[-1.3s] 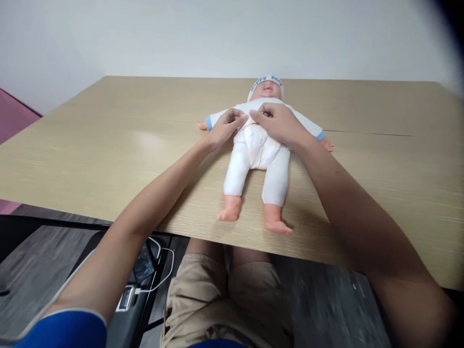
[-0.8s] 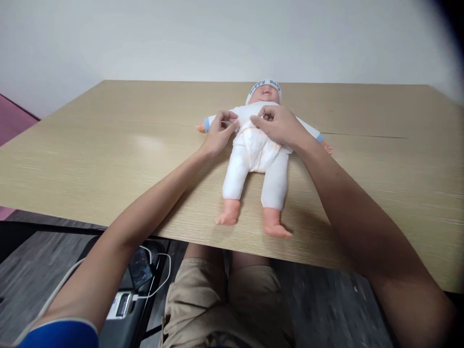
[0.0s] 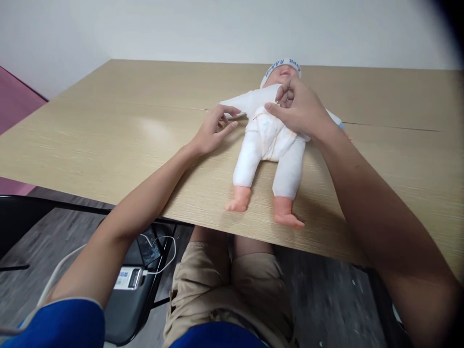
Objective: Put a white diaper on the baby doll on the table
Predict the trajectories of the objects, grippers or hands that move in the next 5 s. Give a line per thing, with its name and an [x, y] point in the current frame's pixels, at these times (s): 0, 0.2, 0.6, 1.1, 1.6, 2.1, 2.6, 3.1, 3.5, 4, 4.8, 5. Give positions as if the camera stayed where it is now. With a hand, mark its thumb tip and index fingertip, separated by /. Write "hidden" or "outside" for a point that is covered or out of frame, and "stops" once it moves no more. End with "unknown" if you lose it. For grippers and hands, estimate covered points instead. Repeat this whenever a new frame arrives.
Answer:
left hand: [239, 123]/[239, 114] [234, 122]/[232, 114] [243, 117]/[239, 116] [262, 165]/[254, 167] [269, 157]/[258, 146] [264, 155]/[255, 154] [262, 154]/[258, 152] [263, 152]/[257, 144] [262, 149]/[247, 133] [267, 151]/[260, 150] [270, 147]/[265, 145] [269, 145]/[265, 144]
right hand: [268, 106]/[275, 100] [269, 106]/[276, 98] [280, 92]/[283, 86] [275, 170]/[280, 168] [276, 162]/[278, 154] [274, 164]/[276, 159] [271, 167]/[274, 156] [271, 166]/[275, 157] [282, 156]/[280, 153] [274, 165]/[275, 154] [274, 162]/[283, 157] [274, 161]/[283, 154]

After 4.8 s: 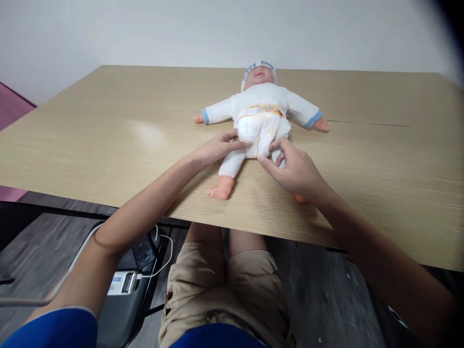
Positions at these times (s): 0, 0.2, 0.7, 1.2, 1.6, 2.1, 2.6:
left hand: [255, 144]/[252, 143] [255, 142]/[252, 142] [253, 140]/[250, 140] [253, 138]/[249, 139] [252, 135]/[245, 141] [238, 135]/[233, 134] [229, 119]/[221, 103]
right hand: [261, 159]/[270, 154] [261, 158]/[270, 151] [273, 145]/[281, 144] [271, 149]/[273, 150] [272, 147]/[274, 148] [291, 148]/[290, 136] [288, 124]/[300, 104]

